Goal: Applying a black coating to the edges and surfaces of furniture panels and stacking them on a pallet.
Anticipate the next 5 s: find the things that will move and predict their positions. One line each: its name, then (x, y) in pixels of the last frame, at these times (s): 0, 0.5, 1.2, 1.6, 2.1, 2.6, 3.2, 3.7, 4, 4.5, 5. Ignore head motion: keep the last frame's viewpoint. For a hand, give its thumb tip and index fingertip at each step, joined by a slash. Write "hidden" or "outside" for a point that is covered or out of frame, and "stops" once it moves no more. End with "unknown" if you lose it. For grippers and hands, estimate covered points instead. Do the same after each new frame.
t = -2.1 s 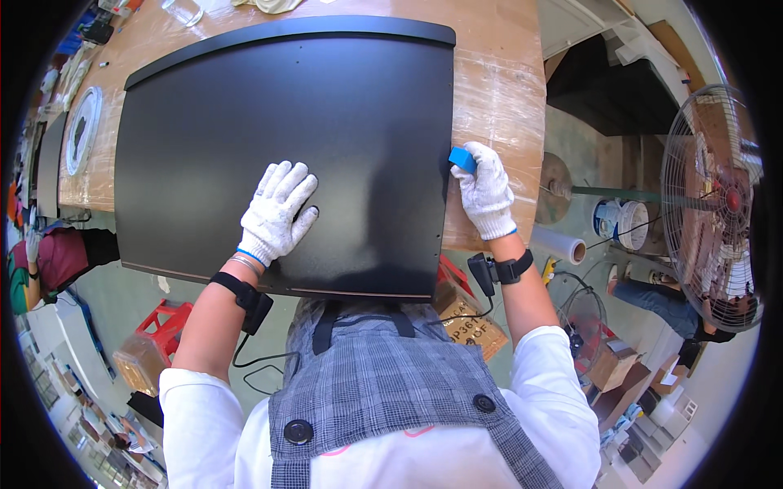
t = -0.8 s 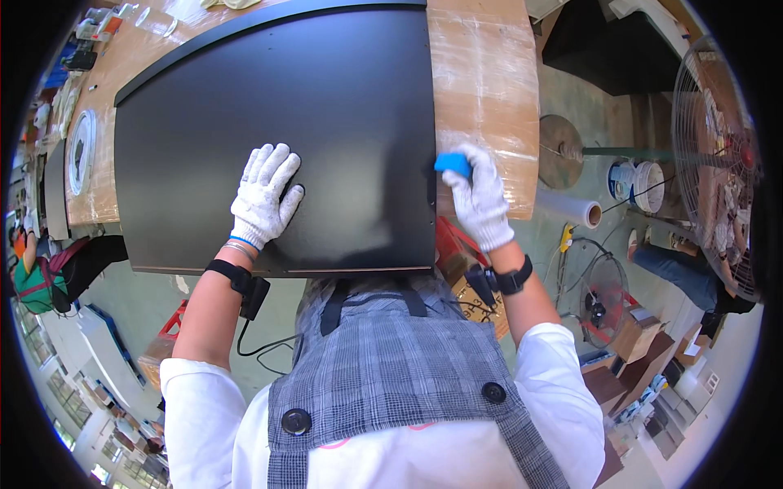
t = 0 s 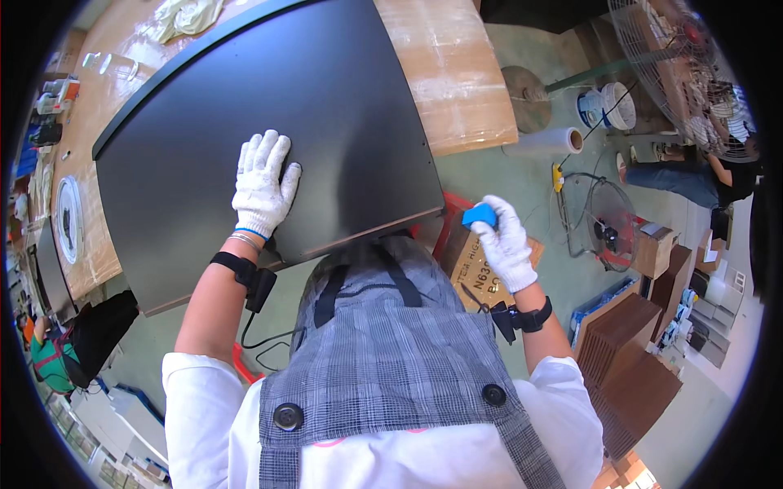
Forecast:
blue sponge block: (478, 216) (435, 79) (406, 60) (408, 62) (388, 19) (381, 1) outside outside outside (389, 14) (426, 81)
left hand: (292, 166)/(284, 140) (294, 172)/(284, 145) (292, 185)/(284, 154) stops
right hand: (474, 221)/(484, 196) (435, 85)/(442, 58) (409, 66)/(403, 41) (411, 64)/(405, 39) (387, 17)/outside (382, 0)/outside outside outside (387, 2)/outside (392, 18)/outside (430, 82)/(421, 67)

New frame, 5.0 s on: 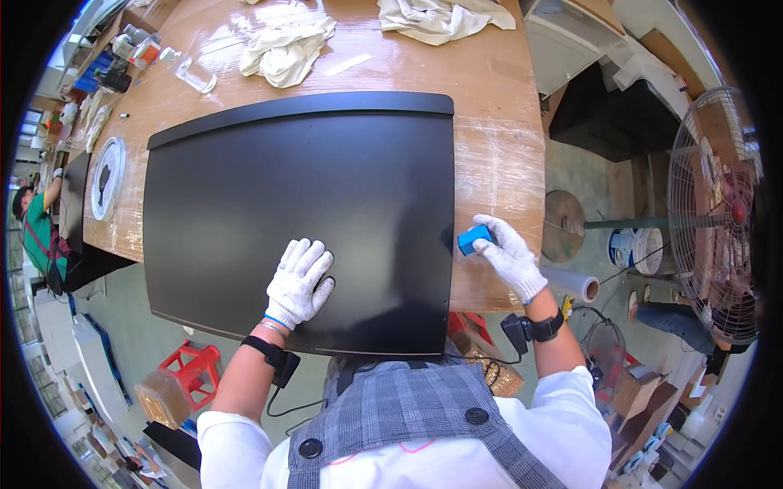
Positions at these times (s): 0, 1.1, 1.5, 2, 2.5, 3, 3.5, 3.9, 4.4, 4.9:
blue sponge block: (473, 240) (276, 328) (180, 272) (145, 257) (130, 174) (120, 182) stops
black furniture panel with raised lip: (303, 224) (303, 224) (303, 224) (303, 224) (303, 224) (303, 224) (303, 224) (285, 212) (180, 140) (253, 9)
left hand: (327, 283)/(329, 257) (209, 354)/(206, 337) (174, 342)/(173, 333) (149, 309)/(152, 302) (131, 301)/(133, 295) (128, 294)/(132, 288) (141, 278)/(146, 266) (147, 285)/(142, 267) (67, 213)/(66, 202) (54, 101)/(67, 86)
right hand: (477, 243)/(475, 221) (282, 324)/(275, 321) (179, 265)/(181, 257) (148, 262)/(153, 248) (126, 203)/(134, 174) (121, 228)/(134, 209) (228, 335)/(230, 331) (239, 325)/(242, 318) (65, 292)/(65, 253) (163, 192)/(167, 177)

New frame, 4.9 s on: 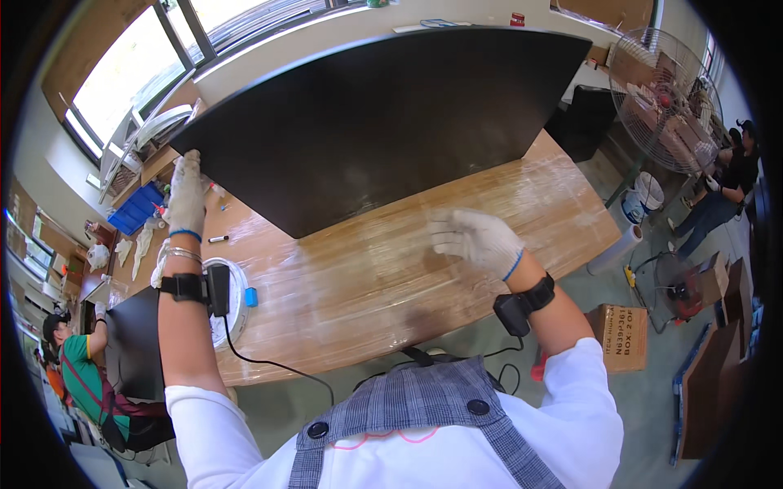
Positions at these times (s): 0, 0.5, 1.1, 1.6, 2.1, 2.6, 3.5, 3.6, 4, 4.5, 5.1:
black furniture panel with raised lip: (385, 122) (377, 121) (386, 112) (384, 116) (423, 249) (429, 280) (404, 294) (396, 293) (349, 346) outside hidden
left hand: (190, 154)/(196, 152) (196, 115)/(193, 120) (201, 115)/(202, 115) (189, 142)/(191, 138) (243, 346)/(249, 325) (323, 377)/(324, 370) (318, 385)/(341, 394) (319, 396)/(344, 404) outside unknown
right hand: (456, 213)/(435, 214) (550, 255)/(535, 251) (547, 260)/(534, 256) (552, 216)/(536, 217) (568, 229)/(537, 228) (527, 313)/(518, 316) (436, 305)/(442, 313) (431, 325)/(437, 331) (419, 408)/(425, 402) outside outside

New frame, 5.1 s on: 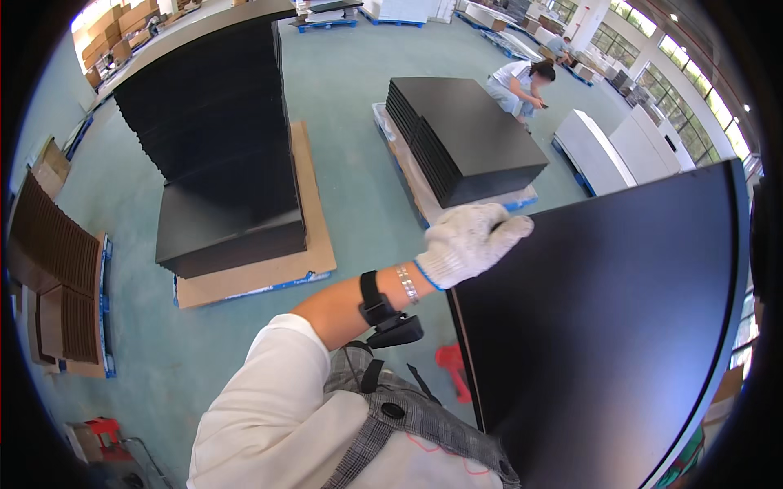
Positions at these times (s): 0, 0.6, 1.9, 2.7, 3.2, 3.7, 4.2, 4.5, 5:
black furniture panel with raised lip: (599, 348) (493, 110) (400, 26) (422, 28) (446, 38) (466, 51) (470, 64) (474, 70) (475, 74)
left hand: (527, 227)/(504, 232) (396, 50)/(390, 70) (356, 10)/(350, 19) (404, 15)/(398, 19) (455, 34)/(451, 36) (484, 56)/(480, 59) (487, 66)/(484, 70) (492, 73)/(490, 77) (490, 77)/(491, 81)
right hand: (492, 399)/(489, 402) (513, 236)/(517, 250) (472, 73)/(470, 81) (421, 61)/(412, 70) (397, 64)/(388, 71) (404, 61)/(399, 66) (402, 70)/(398, 76) (408, 75)/(401, 81) (416, 80)/(408, 83)

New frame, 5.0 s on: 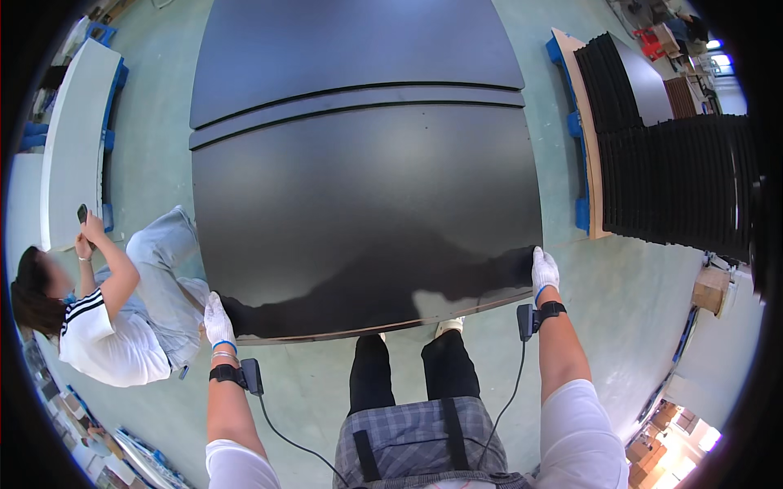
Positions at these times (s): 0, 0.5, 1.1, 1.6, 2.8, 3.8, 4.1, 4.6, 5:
black furniture panel with raised lip: (367, 210) (353, 212) (370, 208) (375, 209) (411, 191) stops
left hand: (213, 303)/(213, 295) (217, 293)/(210, 298) (218, 289)/(218, 291) (219, 320)/(234, 319) (293, 319)/(296, 316) (602, 149)/(582, 151) (610, 75)/(591, 80) outside outside
right hand: (536, 248)/(539, 253) (534, 259)/(538, 263) (530, 259)/(533, 263) (533, 275)/(521, 277) (570, 351)/(558, 351) (653, 266)/(641, 268) (653, 194)/(646, 198) (636, 53)/(629, 56) (645, 57)/(645, 57)

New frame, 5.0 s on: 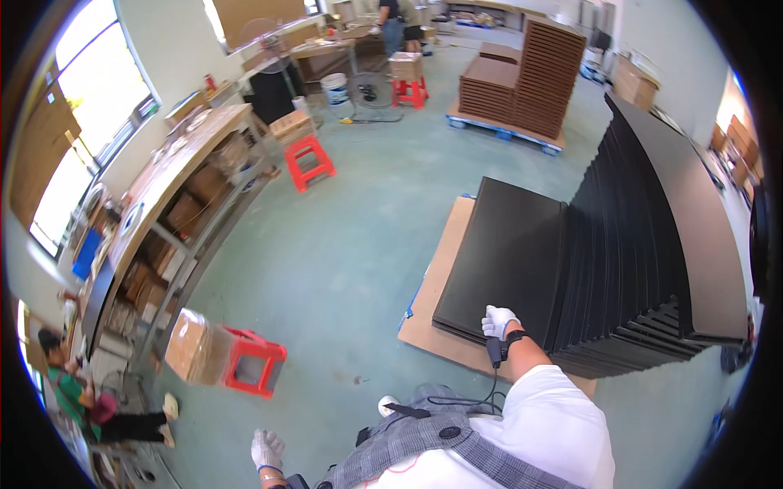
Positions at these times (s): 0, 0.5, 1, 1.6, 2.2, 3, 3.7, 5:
black furniture panel with raised lip: (504, 259) (504, 259) (504, 259) (506, 260) (510, 254) (488, 261) (479, 219) (297, 137)
left hand: (256, 430)/(263, 431) (282, 268)/(284, 272) (334, 173)/(334, 177) (466, 179)/(464, 177) (501, 193)/(499, 188) (496, 183)/(489, 179) (460, 157)/(447, 163) (241, 157)/(247, 168)
right hand: (486, 306)/(488, 315) (498, 313)/(497, 321) (483, 323)/(477, 326) (456, 349)/(447, 353) (463, 342)/(452, 354) (425, 339)/(408, 341) (453, 353)/(430, 362) (363, 102)/(371, 110)

